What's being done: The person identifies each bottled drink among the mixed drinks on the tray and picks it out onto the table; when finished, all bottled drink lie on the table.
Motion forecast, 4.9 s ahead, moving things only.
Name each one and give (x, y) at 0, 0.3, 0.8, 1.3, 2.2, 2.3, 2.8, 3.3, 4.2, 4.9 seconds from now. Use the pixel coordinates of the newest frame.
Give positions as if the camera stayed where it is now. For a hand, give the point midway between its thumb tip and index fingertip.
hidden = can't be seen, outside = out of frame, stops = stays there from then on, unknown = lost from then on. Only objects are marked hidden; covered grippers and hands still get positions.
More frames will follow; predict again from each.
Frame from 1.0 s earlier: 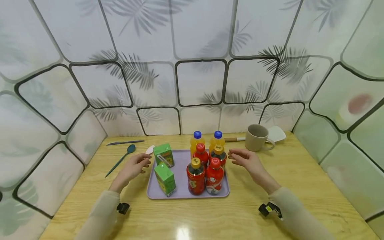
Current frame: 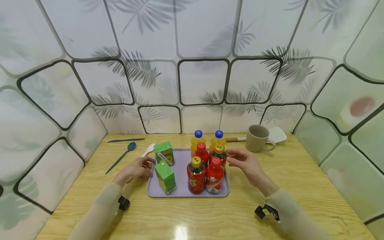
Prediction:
red bottle with red cap: (214, 177) (214, 177) (214, 177) (217, 176) (240, 165) (241, 165) (248, 163) (256, 160) (276, 156) (288, 152)
right hand: (227, 155) (223, 160) (213, 167) (216, 164) (241, 153) (243, 153) (250, 150) (259, 147) (279, 143) (293, 139)

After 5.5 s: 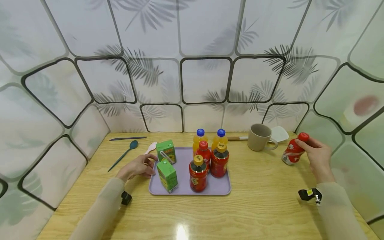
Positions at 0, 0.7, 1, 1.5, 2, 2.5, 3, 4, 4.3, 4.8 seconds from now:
right hand: (299, 136) (299, 135) (301, 136) (303, 137) (304, 138) (311, 134) (298, 133) (254, 149) (242, 153) (230, 155)

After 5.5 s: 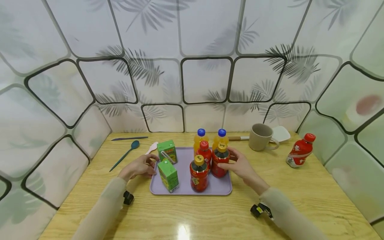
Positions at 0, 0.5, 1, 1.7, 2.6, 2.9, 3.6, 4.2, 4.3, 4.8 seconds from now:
dark tea bottle with red label and yellow cap: (221, 161) (222, 162) (227, 161) (245, 160) (274, 161) (284, 160) (304, 160) (309, 164) (310, 165) (314, 167)
right hand: (221, 155) (221, 156) (227, 153) (248, 151) (276, 154) (287, 155) (307, 153) (313, 156) (314, 157) (318, 159)

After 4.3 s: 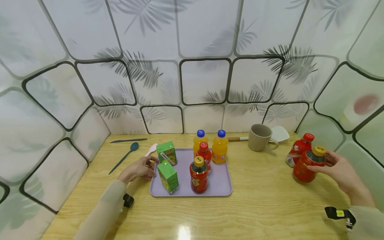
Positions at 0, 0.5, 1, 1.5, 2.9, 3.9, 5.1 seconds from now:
right hand: (313, 157) (317, 158) (319, 158) (319, 156) (271, 146) (231, 144) (220, 139)

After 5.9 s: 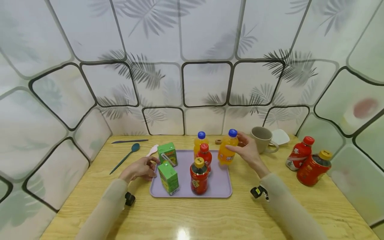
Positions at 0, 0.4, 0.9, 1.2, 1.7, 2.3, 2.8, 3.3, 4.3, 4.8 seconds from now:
orange soda bottle with blue cap: (229, 148) (236, 148) (247, 150) (254, 152) (267, 153) (280, 155) (283, 156) stops
right hand: (229, 139) (236, 139) (249, 141) (256, 142) (270, 143) (284, 145) (286, 146) (285, 144) (289, 143) (288, 141)

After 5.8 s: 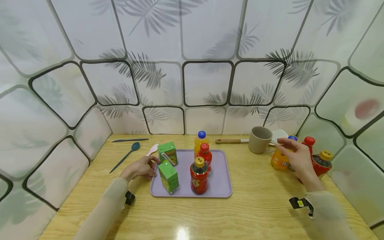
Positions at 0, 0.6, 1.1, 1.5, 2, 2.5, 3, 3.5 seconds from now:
right hand: (277, 142) (250, 150) (234, 154) (225, 157) (210, 151) (204, 151) (204, 151) (208, 150)

